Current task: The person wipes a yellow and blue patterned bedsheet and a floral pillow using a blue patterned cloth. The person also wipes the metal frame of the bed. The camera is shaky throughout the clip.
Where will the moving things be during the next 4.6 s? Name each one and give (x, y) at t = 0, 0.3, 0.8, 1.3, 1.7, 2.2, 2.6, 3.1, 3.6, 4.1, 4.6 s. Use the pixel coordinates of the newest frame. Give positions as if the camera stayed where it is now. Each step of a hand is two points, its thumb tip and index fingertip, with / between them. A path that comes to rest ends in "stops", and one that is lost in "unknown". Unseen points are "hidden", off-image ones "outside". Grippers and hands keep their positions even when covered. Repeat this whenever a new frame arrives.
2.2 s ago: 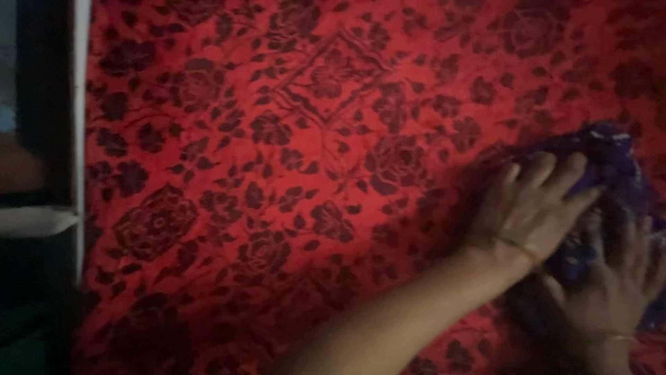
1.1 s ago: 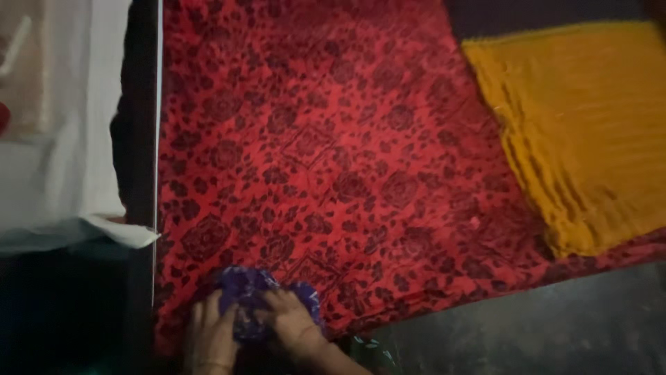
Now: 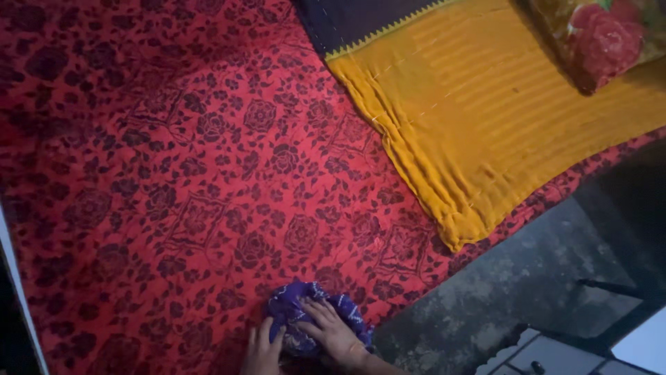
blue patterned cloth: (310, 320) (314, 251) (430, 165) (393, 228) (437, 159) (500, 130) (474, 184) (519, 139) (556, 75) (540, 116) (575, 144)
left hand: (278, 351)/(286, 326) (285, 270)/(296, 248) (418, 155)/(411, 145) (359, 243)/(371, 231) (405, 163)/(418, 157) (475, 142)/(484, 121) (439, 203)/(451, 188) (517, 152)/(506, 132) (531, 91)/(535, 68) (511, 129)/(513, 123) (585, 129)/(585, 130)
right hand: (323, 359)/(301, 328) (319, 275)/(315, 247) (428, 179)/(428, 148) (403, 244)/(394, 230) (444, 175)/(442, 155) (502, 147)/(504, 116) (487, 197)/(476, 186) (540, 155)/(526, 143) (566, 87)/(559, 62) (552, 133)/(548, 109) (584, 153)/(568, 146)

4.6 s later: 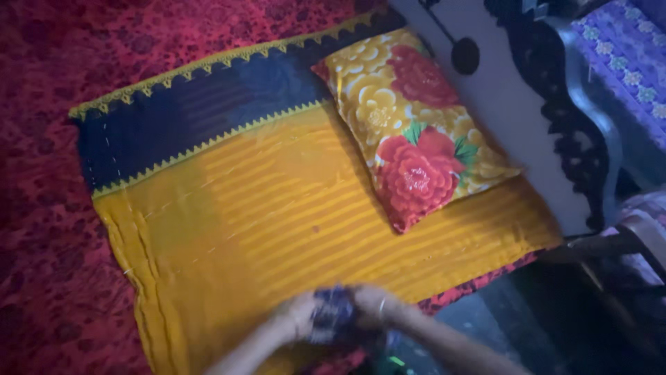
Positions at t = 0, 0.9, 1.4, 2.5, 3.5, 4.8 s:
blue patterned cloth: (335, 315) (444, 132) (474, 178) (452, 60) (521, 192) (594, 227)
left hand: (335, 299)/(344, 294) (425, 149)/(426, 135) (458, 204)/(462, 193) (452, 72)/(439, 57) (515, 209)/(516, 193) (578, 235)/(582, 223)
right hand: (352, 323)/(342, 307) (448, 152)/(444, 126) (494, 210)/(482, 184) (459, 85)/(453, 64) (543, 212)/(528, 196) (612, 246)/(592, 216)

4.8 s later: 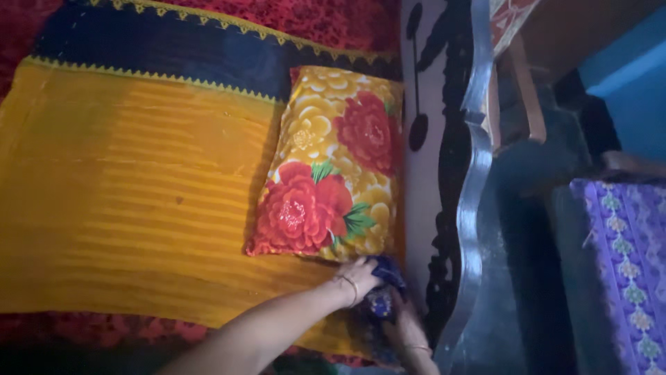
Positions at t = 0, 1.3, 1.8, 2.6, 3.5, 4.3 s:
blue patterned cloth: (383, 297) (224, 295) (437, 146) (433, 181) (409, 287) (473, 197)
left hand: (362, 295)/(377, 288) (226, 295)/(235, 281) (414, 155)/(432, 129) (439, 202)/(451, 172) (402, 328)/(417, 301) (482, 213)/(475, 182)
right hand: (387, 321)/(390, 288) (236, 313)/(220, 290) (418, 172)/(448, 142) (421, 206)/(446, 187) (414, 323)/(427, 303) (485, 219)/(495, 188)

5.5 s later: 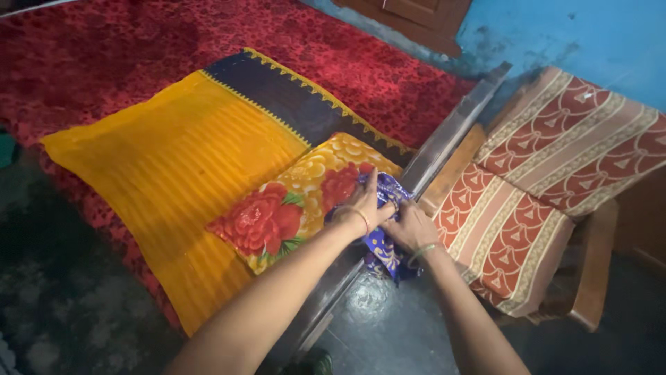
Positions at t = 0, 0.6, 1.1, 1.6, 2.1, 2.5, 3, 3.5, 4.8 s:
blue patterned cloth: (382, 224) (374, 213) (370, 215) (352, 220) (344, 218) (366, 207) (384, 135) (395, 120) (394, 125)
left hand: (396, 208)/(371, 164) (386, 205)/(368, 166) (387, 206)/(368, 168) (368, 222)/(352, 171) (349, 204)/(333, 174) (376, 194)/(372, 169) (380, 142)/(382, 109) (385, 128)/(390, 97) (382, 118)/(385, 110)
right hand: (380, 218)/(400, 208) (375, 212)/(391, 203) (374, 213)/(389, 205) (363, 230)/(366, 216) (344, 220)/(348, 200) (380, 204)/(390, 193) (394, 145)/(397, 116) (405, 116)/(402, 100) (396, 118)/(395, 99)

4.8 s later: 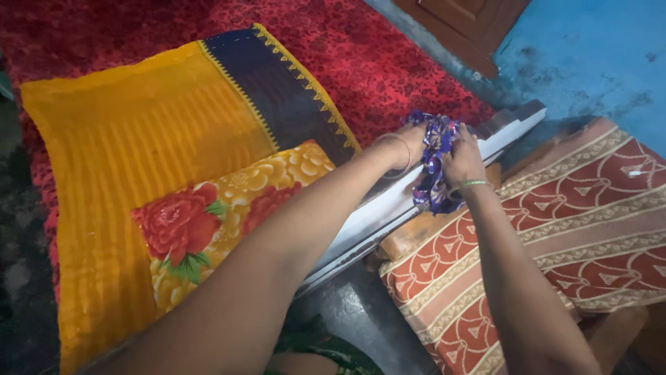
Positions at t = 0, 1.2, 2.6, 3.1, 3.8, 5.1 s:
blue patterned cloth: (437, 158) (322, 286) (345, 286) (353, 269) (445, 210) (474, 170)
left hand: (425, 145)/(430, 135) (268, 319)/(265, 319) (319, 275)/(332, 273) (354, 219)/(373, 240) (446, 204)/(442, 187) (478, 159)/(468, 146)
right hand: (442, 152)/(447, 126) (286, 328)/(280, 274) (309, 271)/(313, 255) (348, 242)/(355, 227) (460, 187)/(464, 182) (498, 153)/(494, 153)

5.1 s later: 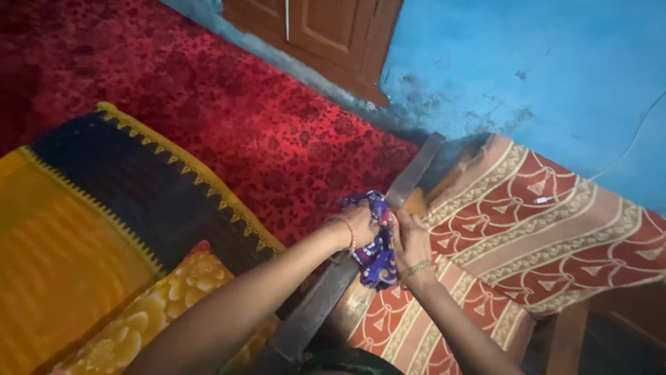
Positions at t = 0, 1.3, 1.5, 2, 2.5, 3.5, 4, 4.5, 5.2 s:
blue patterned cloth: (375, 237) (414, 167) (417, 153) (412, 153) (428, 162) (418, 224) (395, 195) (390, 205) (394, 207)
left hand: (378, 221)/(367, 204) (418, 173)/(419, 147) (423, 158)/(421, 136) (425, 160)/(429, 140) (440, 160)/(440, 146) (375, 255)/(397, 238) (383, 190)/(382, 188) (369, 215)/(369, 195) (369, 213)/(370, 199)
right hand: (390, 218)/(388, 216) (432, 167)/(434, 154) (436, 152)/(435, 144) (429, 167)/(428, 168) (441, 169)/(441, 165) (355, 260)/(368, 239) (407, 194)/(402, 176) (397, 212)/(395, 176) (397, 208)/(388, 177)

